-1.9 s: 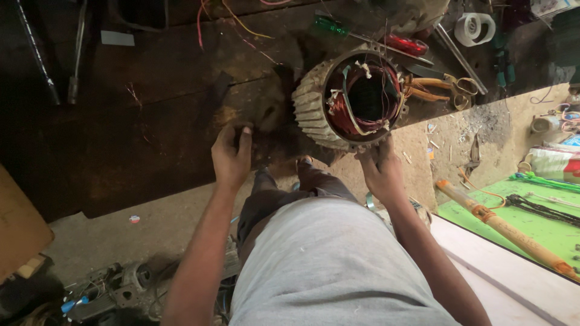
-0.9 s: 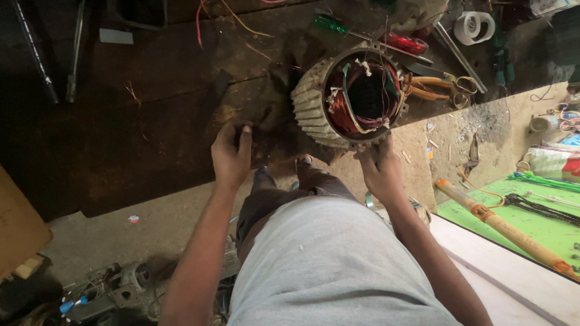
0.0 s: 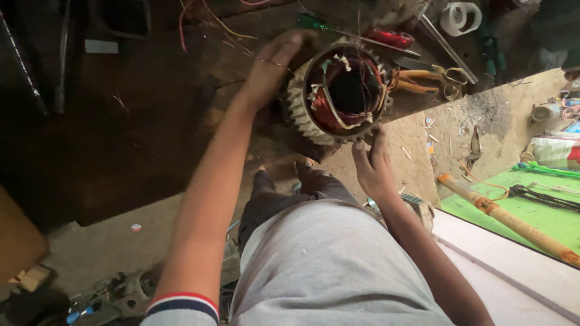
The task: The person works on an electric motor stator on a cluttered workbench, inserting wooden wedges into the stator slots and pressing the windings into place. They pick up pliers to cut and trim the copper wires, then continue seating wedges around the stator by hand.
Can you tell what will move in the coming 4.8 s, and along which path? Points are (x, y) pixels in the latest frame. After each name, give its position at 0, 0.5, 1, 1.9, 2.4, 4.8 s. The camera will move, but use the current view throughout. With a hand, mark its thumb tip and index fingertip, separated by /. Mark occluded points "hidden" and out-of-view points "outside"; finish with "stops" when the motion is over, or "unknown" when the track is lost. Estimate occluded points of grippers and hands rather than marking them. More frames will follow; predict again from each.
ribbed motor stator with copper windings: (339, 93) (324, 111) (297, 96) (320, 95) (320, 98) (323, 103)
left hand: (306, 31)/(319, 28) (286, 93)/(287, 65) (241, 110)/(242, 83) (297, 120)/(283, 107) (295, 94)/(290, 93) unknown
right hand: (356, 141)/(370, 122) (364, 114)/(346, 99) (324, 61)/(309, 44) (390, 70)/(366, 88) (350, 64)/(341, 58) (404, 147)/(400, 142)

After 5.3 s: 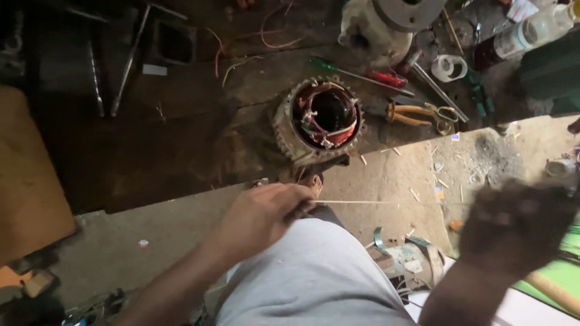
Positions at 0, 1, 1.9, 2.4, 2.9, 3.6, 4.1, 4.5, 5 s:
brass-handled scissors: (431, 110) (431, 110) (431, 110) (432, 130) (432, 147) (419, 122) (443, 112) stops
short thin pale stick: (349, 202) (332, 149) hidden hidden hidden hidden hidden (426, 151) (429, 156)
left hand: (309, 210)/(309, 197) (302, 142)/(326, 127) (377, 177)/(383, 164) outside/(572, 27) (411, 96)/(402, 97) (441, 141)/(431, 139) (463, 194)/(471, 192) (331, 162)/(343, 149) (325, 157)/(316, 145)
right hand: (553, 211)/(533, 206) (341, 156)/(337, 144) (383, 169)/(382, 158) (414, 135)/(427, 116) (416, 164)/(416, 174) (417, 146)/(423, 142) (432, 175)/(425, 171) (427, 167)/(418, 170) (548, 163)/(542, 160)

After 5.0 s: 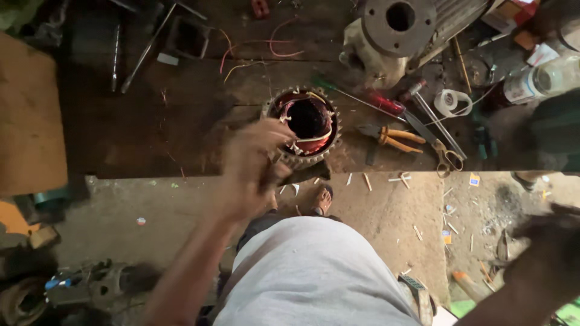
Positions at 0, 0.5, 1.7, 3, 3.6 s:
short thin pale stick: (408, 186) (394, 191) (374, 201) (281, 175) (275, 163)
left hand: (290, 161)/(279, 146) (339, 194)/(349, 174) (332, 191)/(336, 174) (279, 164)/(277, 156) (267, 151)/(275, 143)
right hand: (542, 220)/(537, 215) (384, 189)/(398, 180) (349, 189)/(362, 183) (285, 198)/(283, 183) (276, 197)/(270, 171)

